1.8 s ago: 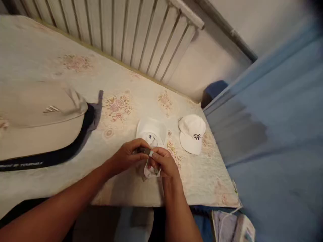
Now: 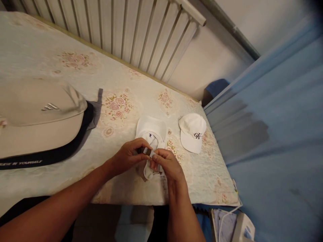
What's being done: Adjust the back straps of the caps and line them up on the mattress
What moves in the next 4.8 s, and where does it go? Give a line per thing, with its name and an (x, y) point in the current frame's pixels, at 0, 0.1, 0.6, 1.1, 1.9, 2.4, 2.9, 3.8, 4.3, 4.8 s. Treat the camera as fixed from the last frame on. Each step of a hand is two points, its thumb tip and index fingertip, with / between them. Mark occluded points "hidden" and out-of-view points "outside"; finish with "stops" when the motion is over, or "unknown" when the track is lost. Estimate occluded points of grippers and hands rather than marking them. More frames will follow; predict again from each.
left hand: (152, 156)/(150, 153) (152, 157)/(150, 154) (152, 157)/(149, 154) (146, 152)/(145, 153) (135, 142)/(132, 145) (139, 147)/(134, 150) (140, 152)/(136, 155) (140, 154)/(132, 156) (138, 152)/(133, 153) (137, 142)/(138, 149)
right hand: (152, 156)/(152, 163) (150, 155)/(151, 163) (151, 157)/(153, 164) (152, 161)/(152, 161) (167, 152)/(167, 154) (168, 151)/(167, 148) (138, 156)/(138, 150) (142, 160)/(142, 154) (158, 161)/(157, 153) (161, 157)/(160, 152)

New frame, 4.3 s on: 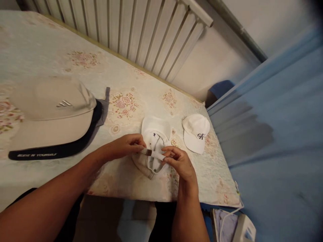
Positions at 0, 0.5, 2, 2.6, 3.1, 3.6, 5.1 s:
left hand: (145, 149)/(140, 150) (144, 140)/(144, 146) (150, 151)/(147, 155) (148, 151)/(146, 155) (147, 152)/(147, 156) (146, 154)/(142, 157) (146, 156)/(148, 157)
right hand: (163, 159)/(162, 151) (166, 155)/(165, 151) (151, 158)/(150, 153) (151, 160)/(151, 155) (153, 161)/(152, 157) (153, 161)/(151, 154) (152, 157)/(153, 154)

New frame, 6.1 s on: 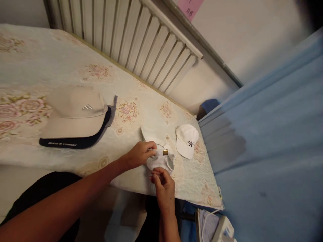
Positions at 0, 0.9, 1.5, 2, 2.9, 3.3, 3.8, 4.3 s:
white cap with brass buckle: (158, 153) (178, 214) (166, 234) outside outside outside outside outside
left hand: (156, 153)/(155, 155) (192, 195)/(189, 183) (177, 209)/(177, 197) (174, 227)/(178, 211) (166, 239)/(167, 237) outside/(167, 241) (159, 226)/(163, 226) (161, 227)/(162, 224)
right hand: (154, 174)/(153, 170) (185, 201)/(187, 180) (183, 211)/(183, 189) (174, 223)/(170, 206) (172, 234)/(172, 215) (172, 226)/(172, 208) (179, 220)/(179, 211) (157, 225)/(161, 216)

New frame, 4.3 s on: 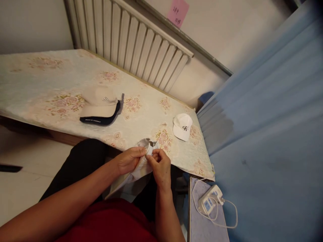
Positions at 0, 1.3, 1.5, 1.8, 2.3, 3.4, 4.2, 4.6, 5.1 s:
white cap with brass buckle: (141, 169) (141, 168) (141, 168) (141, 169) (141, 169) (140, 168) (139, 170) (139, 173) (138, 177)
left hand: (149, 152)/(150, 153) (149, 151)/(149, 153) (149, 151)/(149, 153) (149, 151)/(149, 153) (147, 152)/(148, 154) (147, 153)/(145, 155) (146, 155)/(143, 155) (147, 156)/(147, 157) (146, 161)/(146, 161)
right hand: (148, 155)/(151, 153) (153, 149)/(154, 153) (153, 149)/(154, 152) (153, 150)/(154, 152) (149, 153)/(151, 153) (150, 151)/(151, 155) (146, 156)/(150, 157) (146, 158)/(151, 149) (145, 163)/(152, 159)

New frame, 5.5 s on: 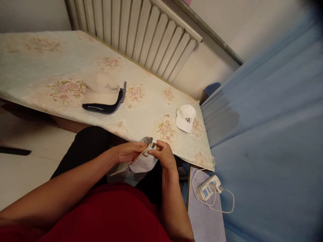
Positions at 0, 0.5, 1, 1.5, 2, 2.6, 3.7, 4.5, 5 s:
white cap with brass buckle: (141, 163) (142, 162) (143, 160) (143, 161) (143, 163) (146, 160) (148, 148) (150, 140) (152, 138)
left hand: (148, 149)/(150, 152) (150, 146)/(147, 149) (150, 151)/(151, 150) (150, 154)/(151, 150) (152, 152)/(153, 151) (150, 151)/(156, 150) (149, 150)/(154, 136) (150, 136)/(151, 121) (151, 128)/(155, 121)
right hand: (146, 151)/(149, 147) (147, 149)/(151, 147) (153, 145)/(153, 144) (158, 145)/(157, 146) (157, 145)/(157, 146) (164, 142)/(164, 143) (145, 148)/(156, 133) (129, 160)/(126, 151) (159, 141)/(154, 134)

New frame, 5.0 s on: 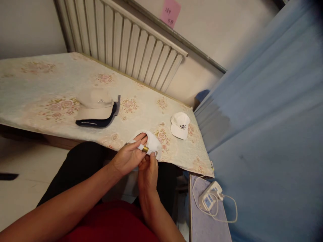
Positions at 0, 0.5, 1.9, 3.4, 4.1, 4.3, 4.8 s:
white cap with brass buckle: (146, 149) (146, 149) (146, 148) (147, 150) (148, 131) (146, 130) (143, 133)
left hand: (144, 140)/(148, 132) (143, 144)/(143, 132) (130, 133)/(139, 129) (133, 137)/(141, 134) (140, 116)/(147, 116) (138, 114)/(146, 114) (139, 125)/(133, 124)
right hand: (153, 152)/(148, 145) (156, 150)/(151, 145) (168, 149)/(166, 142) (169, 151)/(167, 143) (165, 121)/(165, 118) (162, 117)/(160, 116) (159, 115)/(158, 116)

